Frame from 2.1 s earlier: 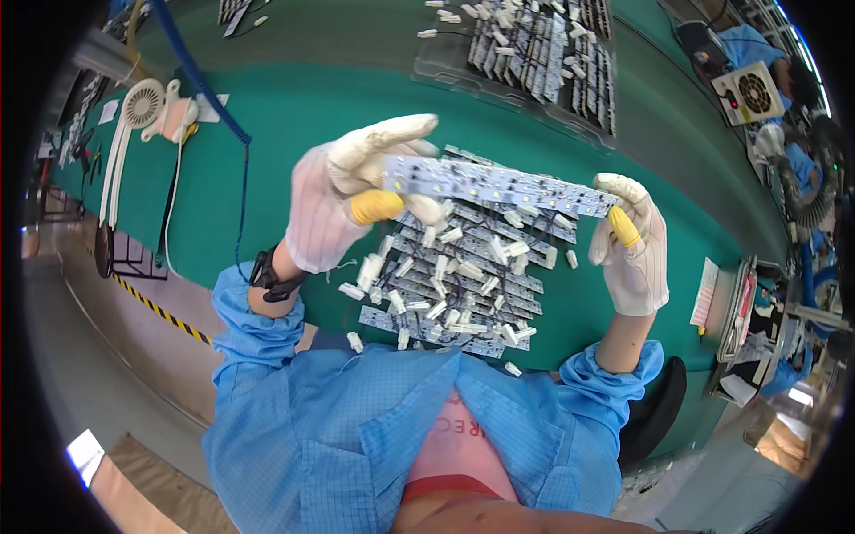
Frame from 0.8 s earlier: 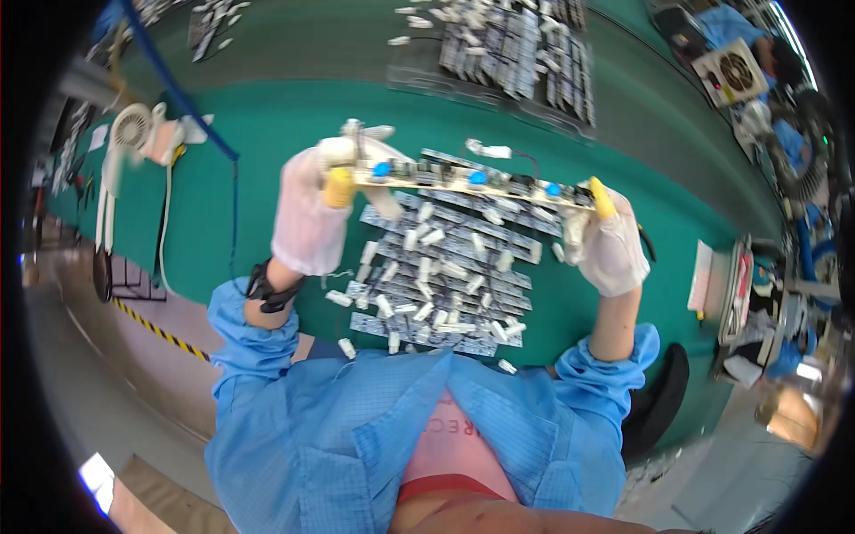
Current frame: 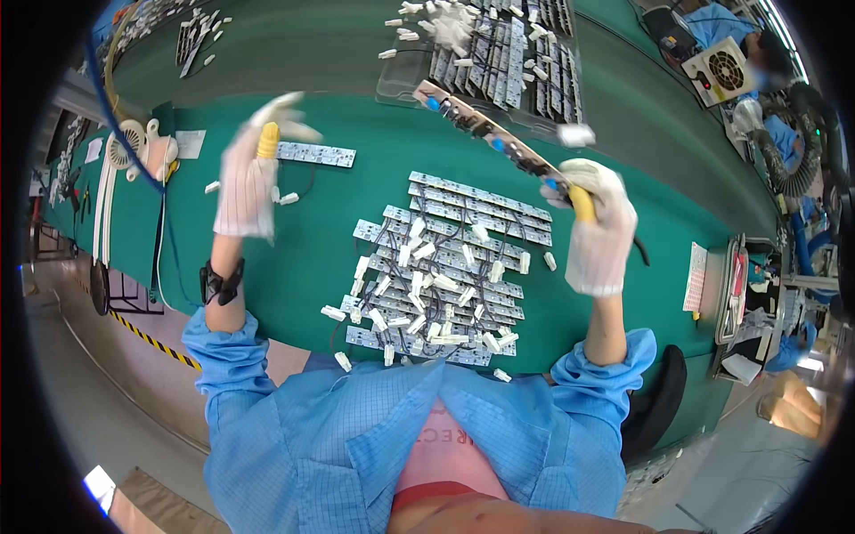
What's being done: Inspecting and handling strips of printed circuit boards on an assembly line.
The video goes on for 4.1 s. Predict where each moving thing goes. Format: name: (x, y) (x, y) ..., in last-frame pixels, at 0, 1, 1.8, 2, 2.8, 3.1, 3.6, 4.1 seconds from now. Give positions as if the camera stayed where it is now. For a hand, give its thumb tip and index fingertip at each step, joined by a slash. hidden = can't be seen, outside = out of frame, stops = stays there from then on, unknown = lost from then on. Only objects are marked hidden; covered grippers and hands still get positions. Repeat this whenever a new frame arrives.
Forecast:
white LED circuit board strip: (492, 138) (480, 201) (480, 201) (475, 203) (446, 198) (456, 198) (472, 198) (460, 195)
left hand: (272, 125)/(297, 103) (399, 211)/(410, 167) (373, 226)/(380, 160) (368, 216)/(371, 151) (346, 159)/(354, 137) (359, 195)/(355, 142) (382, 225)/(379, 159) (352, 163)/(352, 137)
right hand: (570, 188)/(564, 181) (586, 199)/(579, 174) (618, 229)/(587, 185) (605, 237)/(589, 194) (602, 244)/(570, 201) (603, 245)/(577, 191) (600, 227)/(567, 176) (591, 256)/(563, 199)

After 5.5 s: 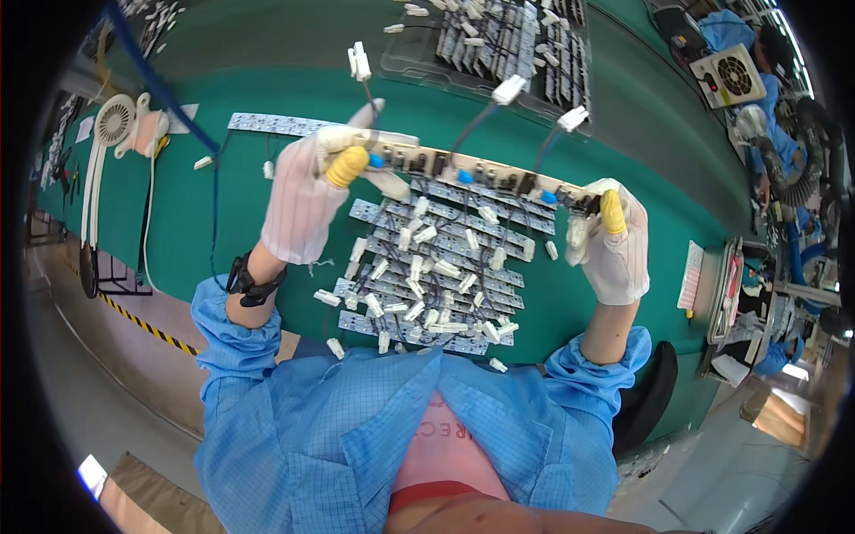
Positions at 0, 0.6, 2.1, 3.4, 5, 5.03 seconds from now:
white LED circuit board strip: (484, 174) (464, 174) (489, 115) (479, 107) (467, 173) (467, 172)
cutting pliers with black and yellow handles: (648, 233) (648, 233) (504, 224) (487, 222) (635, 223) (635, 223)
left hand: (363, 150)/(376, 147) (330, 144)/(355, 130) (415, 205)/(430, 190) (404, 204)/(417, 183) (341, 119)/(366, 113) (331, 118)/(361, 115)
right hand: (612, 194)/(580, 195) (612, 197)/(568, 197) (505, 251)/(534, 195) (485, 240)/(497, 190) (622, 229)/(561, 205) (626, 228)/(561, 205)

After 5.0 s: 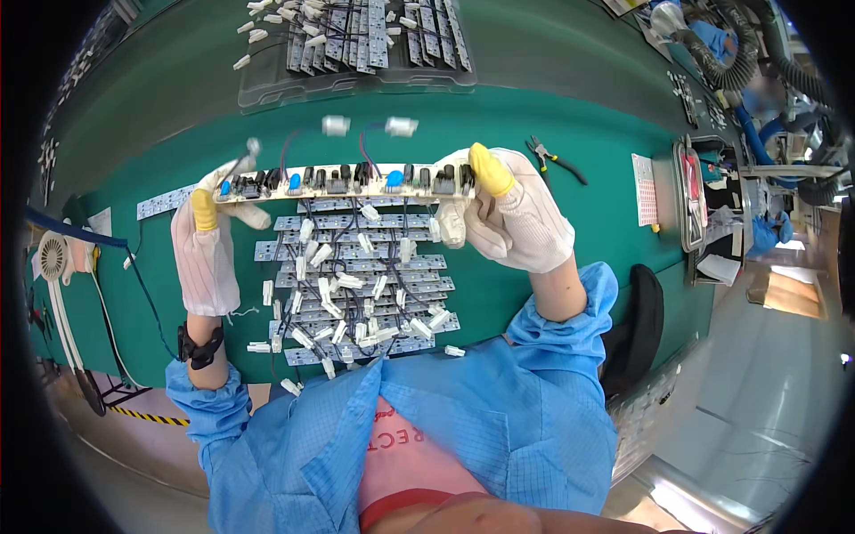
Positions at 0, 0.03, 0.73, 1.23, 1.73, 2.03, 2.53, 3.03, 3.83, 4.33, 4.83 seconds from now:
white LED circuit board strip: (343, 182) (342, 181) (289, 171) (184, 179) stops
white LED circuit board strip: (349, 183) (349, 183) (349, 183) (332, 137) (360, 236) (348, 253) (326, 259) (329, 238) (299, 253) (274, 259) (277, 260)
left hand: (208, 182)/(236, 161) (199, 186)/(233, 164) (186, 197)/(196, 155) (137, 214)/(218, 143) (287, 276)/(275, 209) (286, 290)/(267, 231) (240, 290)/(225, 226) (197, 249)/(203, 206) (250, 283)/(225, 227) (203, 268)/(202, 207) (213, 267)/(209, 205)
right hand: (515, 185)/(445, 180) (521, 183)/(446, 179) (435, 180)/(427, 129) (462, 161)/(449, 151) (483, 205)/(476, 173) (513, 221)/(485, 175) (499, 239)/(468, 192) (468, 264)/(436, 202) (470, 201)/(450, 169) (450, 251)/(435, 181) (470, 246)/(445, 175)

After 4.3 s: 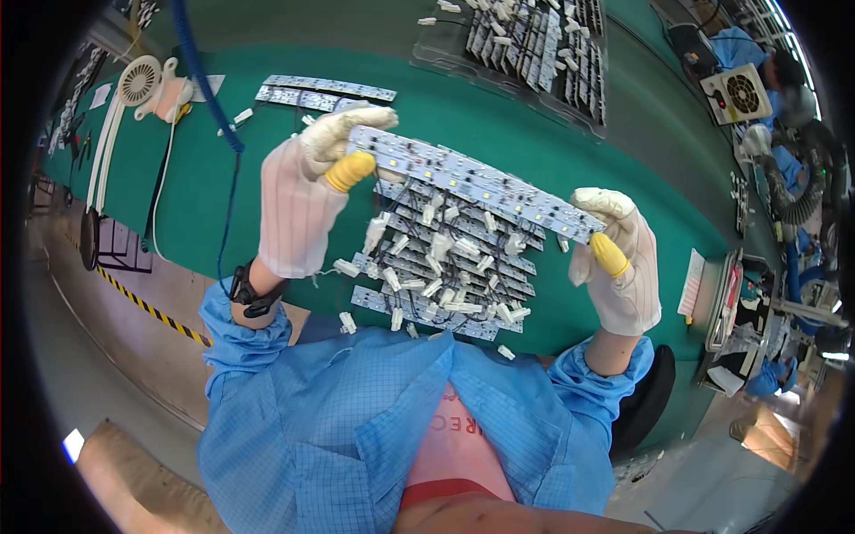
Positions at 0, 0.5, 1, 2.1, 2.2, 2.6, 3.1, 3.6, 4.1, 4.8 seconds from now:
white LED circuit board strip: (478, 182) (486, 181) (470, 187) (477, 173) (485, 175) (474, 160) (346, 77) stops
white LED circuit board strip: (506, 179) (506, 179) (506, 179) (506, 179) (506, 179) (506, 179) (515, 178) (509, 200) (498, 183) (478, 181)
left hand: (380, 156)/(381, 111) (393, 162)/(394, 113) (366, 125)/(369, 99) (333, 141)/(353, 119) (360, 142)/(368, 123) (359, 117)/(386, 105) (299, 56)/(313, 38) (420, 220)/(419, 148) (392, 185)/(395, 127) (358, 141)/(355, 107)
right hand: (605, 241)/(578, 195) (620, 243)/(585, 194) (598, 255)/(564, 202) (594, 226)/(574, 212) (620, 211)/(572, 209) (578, 219)/(574, 162) (558, 209)/(567, 189) (609, 211)/(598, 186) (637, 236)/(595, 183) (610, 236)/(585, 192)

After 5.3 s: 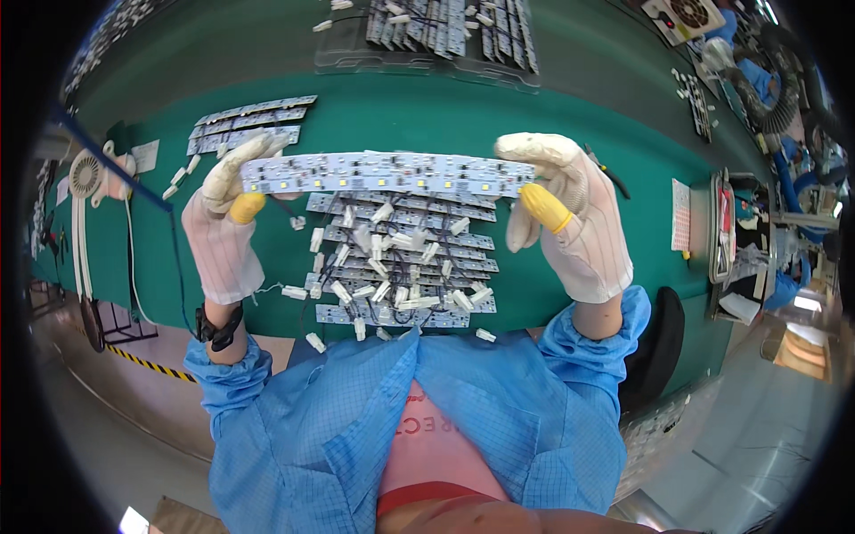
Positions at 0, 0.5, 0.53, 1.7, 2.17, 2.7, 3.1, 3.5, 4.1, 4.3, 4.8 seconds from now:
white LED circuit board strip: (387, 174) (386, 171) (386, 172) (382, 169) (405, 180) (403, 162) (273, 86) (262, 98) stops
white LED circuit board strip: (419, 198) (419, 198) (419, 198) (419, 198) (419, 198) (419, 198) (419, 198) (427, 172) (295, 195) (301, 202) (319, 196)
left hand: (267, 182)/(259, 139) (303, 218)/(289, 151) (304, 219)/(291, 151) (277, 199)/(279, 140) (274, 174)/(281, 150) (276, 157)/(298, 142) (203, 93)/(213, 75) (291, 143)/(299, 122) (316, 254)/(320, 159) (332, 230)/(321, 163) (318, 213)/(308, 163)
right hand: (527, 183)/(507, 146) (533, 159)/(506, 131) (532, 159)/(506, 131) (506, 152)/(487, 133) (537, 174)/(492, 184) (558, 173)/(487, 138) (499, 203)/(500, 160) (517, 194)/(510, 168) (550, 168)/(544, 136) (551, 166)/(538, 144) (569, 190)/(540, 150)

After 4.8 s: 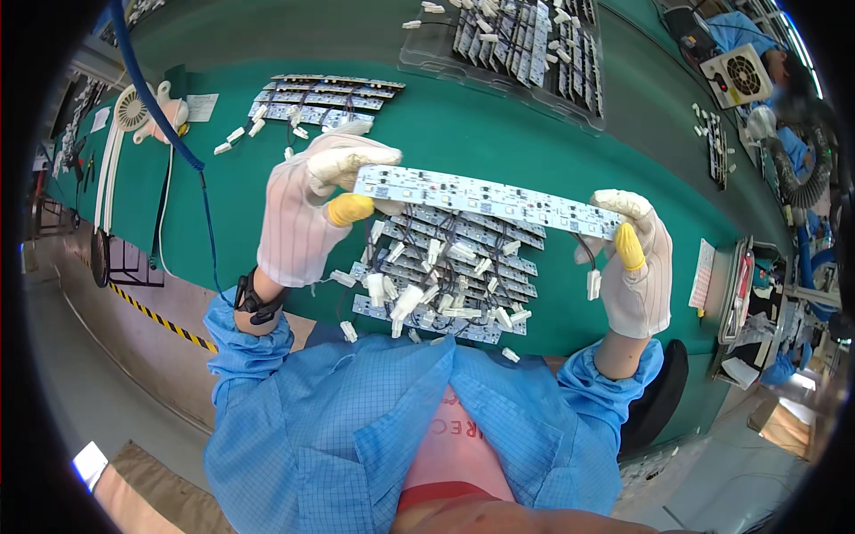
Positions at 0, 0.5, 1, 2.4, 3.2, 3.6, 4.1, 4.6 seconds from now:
white LED circuit board strip: (489, 199) (504, 201) (498, 193) (435, 194) (476, 184) (474, 192) (472, 173) (489, 180)
left hand: (395, 206)/(391, 155) (356, 190)/(360, 130) (353, 152)/(354, 123) (390, 174)/(350, 106) (355, 179)/(364, 128) (389, 217)/(389, 145) (349, 141)/(355, 102) (356, 143)/(361, 129)
right hand: (630, 235)/(602, 192) (608, 237)/(594, 197) (615, 249)/(584, 202) (544, 275)/(567, 227) (609, 228)/(589, 182) (607, 214)/(592, 176) (582, 211)/(569, 168) (580, 216)/(568, 205)

